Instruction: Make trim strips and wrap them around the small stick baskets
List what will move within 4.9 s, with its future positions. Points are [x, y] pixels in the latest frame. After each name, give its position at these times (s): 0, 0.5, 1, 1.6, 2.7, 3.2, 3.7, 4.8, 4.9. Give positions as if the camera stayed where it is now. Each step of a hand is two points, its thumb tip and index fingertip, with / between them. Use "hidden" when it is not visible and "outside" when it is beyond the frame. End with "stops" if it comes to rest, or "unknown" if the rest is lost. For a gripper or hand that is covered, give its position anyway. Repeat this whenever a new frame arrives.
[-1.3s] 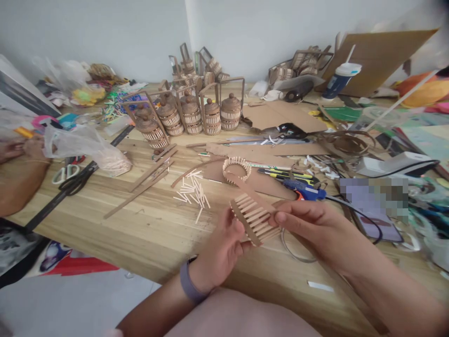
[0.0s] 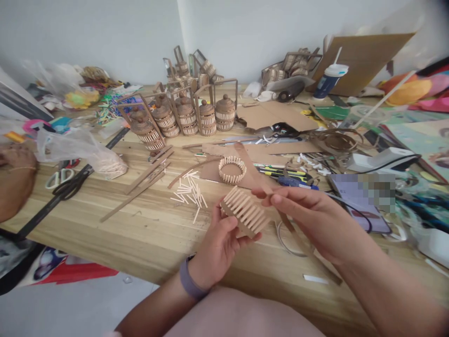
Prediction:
round stick basket with cardboard base: [245, 212] [244, 209] [241, 210] [239, 210] [235, 211] [233, 211] [235, 212] [245, 220] [245, 221]
long brown cardboard trim strip: [288, 220] [288, 225] [283, 226] [281, 228] [270, 236] [269, 239] [271, 241] [275, 218] [278, 217]
left hand: [239, 215]/[236, 202] [226, 206]/[244, 203] [219, 199]/[241, 200] [211, 199]/[253, 207] [231, 214]/[234, 195] [229, 214]/[230, 194] [227, 209]/[236, 204] [227, 212]/[244, 208] [227, 214]/[242, 207]
right hand: [269, 198]/[263, 207] [278, 220]/[277, 234] [276, 228]/[275, 243] [278, 231]/[276, 244] [274, 241]/[280, 259] [276, 249]/[283, 264] [278, 252]/[282, 267] [266, 228]/[265, 239] [268, 227]/[266, 238]

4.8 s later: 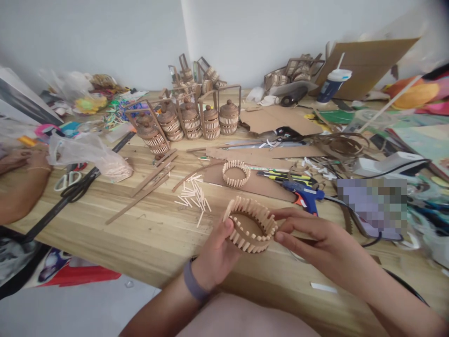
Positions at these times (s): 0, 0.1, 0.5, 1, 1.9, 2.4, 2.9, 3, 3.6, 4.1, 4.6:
round stick basket with cardboard base: [250, 225] [250, 226] [250, 230] [248, 229] [247, 226] [248, 225] [249, 226] [249, 227] [248, 225] [246, 230] [238, 230]
long brown cardboard trim strip: [281, 223] [283, 222] [288, 233] [280, 240] [276, 248] [279, 237] [279, 237] [280, 236] [273, 228] [276, 238] [277, 246]
left hand: [232, 216]/[248, 212] [232, 218]/[247, 211] [241, 245]/[242, 210] [245, 256]/[255, 232] [265, 255]/[246, 243] [262, 248]/[247, 244] [270, 258]/[251, 237] [273, 252]/[253, 234] [260, 236]/[255, 239] [255, 255]/[244, 250] [240, 254]/[231, 240]
right hand: [272, 233]/[270, 244] [274, 232]/[272, 244] [272, 232]/[272, 243] [270, 235]/[261, 233] [283, 247]/[286, 254] [275, 231]/[277, 232] [269, 227]/[269, 228] [270, 226]/[270, 228] [269, 224]/[267, 225] [292, 229]/[289, 233] [300, 237]/[298, 248]

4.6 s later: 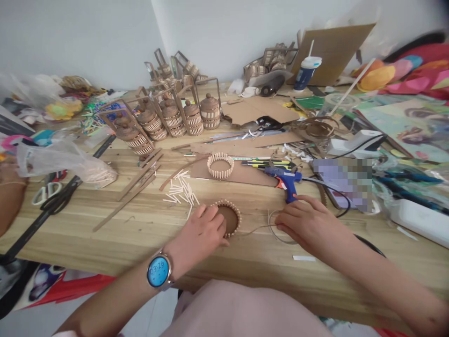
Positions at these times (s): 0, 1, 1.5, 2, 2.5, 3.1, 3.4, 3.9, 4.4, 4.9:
long brown cardboard trim strip: [261, 227] [252, 208] [255, 219] [252, 217] [249, 220] [243, 212] [246, 223] [245, 217] [245, 218] [248, 210]
left hand: [229, 240]/[220, 229] [245, 235]/[235, 235] [244, 246]/[230, 231] [243, 236]/[234, 237] [248, 238]/[232, 232] [246, 230]/[237, 235] [232, 237]/[222, 239] [242, 226]/[232, 230] [239, 229]/[232, 235] [239, 239]/[231, 236]
right hand: [281, 216]/[280, 227] [256, 195]/[259, 199] [264, 210]/[268, 216] [257, 207]/[261, 212] [255, 212]/[259, 217] [244, 206]/[245, 209] [256, 211]/[255, 214] [254, 210]/[254, 215] [255, 213]/[253, 218] [255, 214]/[243, 209]

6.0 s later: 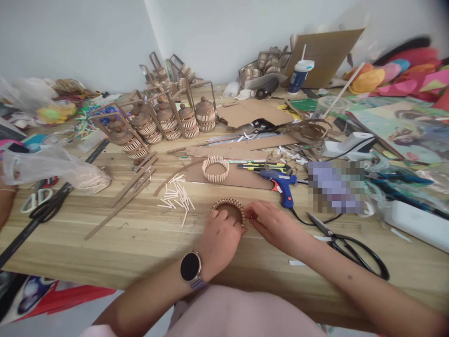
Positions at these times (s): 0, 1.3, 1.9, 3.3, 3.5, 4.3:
round stick basket with cardboard base: [229, 214] [231, 212] [234, 214] [236, 214] [236, 214] [246, 176]
left hand: [244, 227]/[236, 233] [240, 232]/[233, 230] [230, 226]/[229, 223] [304, 284]/[327, 300] [249, 245]/[255, 254] [243, 191]/[242, 194]
right hand: [255, 216]/[246, 218] [246, 222]/[247, 225] [244, 230]/[241, 227] unknown

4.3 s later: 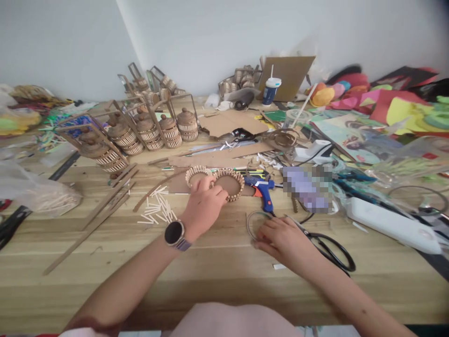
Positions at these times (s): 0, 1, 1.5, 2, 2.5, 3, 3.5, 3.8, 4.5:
round stick basket with cardboard base: [228, 184] [223, 170] stops
brown cardboard strip with white patch: hidden hidden [283, 131] [282, 137] [270, 148] [293, 118] [261, 173] [273, 197] [246, 267]
left hand: [226, 199]/[225, 202] [234, 237]/[235, 231] [236, 243]/[233, 240] [240, 249]/[236, 245] [244, 252]/[238, 247] [241, 240]/[239, 243] [251, 201]/[249, 219] [225, 235]/[226, 255] [190, 261]/[184, 272]
right hand: [255, 240]/[264, 242] [278, 149]/[281, 144] [284, 139]/[287, 134] [285, 137]/[286, 133] [266, 149]/[267, 144] [295, 103]/[293, 104] [260, 186]/[259, 190] [303, 172]/[306, 180] [308, 262]/[310, 269]

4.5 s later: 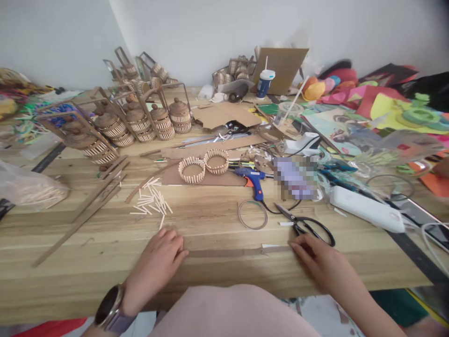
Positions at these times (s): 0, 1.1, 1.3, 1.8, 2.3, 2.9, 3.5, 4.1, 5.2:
brown cardboard strip with white patch: [237, 251] [235, 245] [237, 245] [239, 245] [253, 246] [210, 248] [210, 248] [205, 246] [203, 248]
thin roll of double-sided tape: [253, 214] [253, 214] [253, 214] [253, 214] [253, 214] [234, 214] [221, 225] [246, 266] [233, 257]
left hand: [184, 248]/[178, 259] [194, 244]/[201, 250] [193, 243]/[202, 251] [194, 243]/[202, 251] [193, 247]/[201, 253] [188, 231]/[194, 227] [202, 238]/[205, 244] [188, 252]/[196, 251] [198, 270]/[201, 256]
right hand: [293, 244]/[295, 250] [276, 243]/[275, 250] [278, 243]/[277, 251] [281, 245]/[282, 254] [351, 247]/[335, 244] [232, 224]/[236, 230] [219, 228]/[215, 229] [230, 248]/[234, 257] [211, 241]/[217, 249]

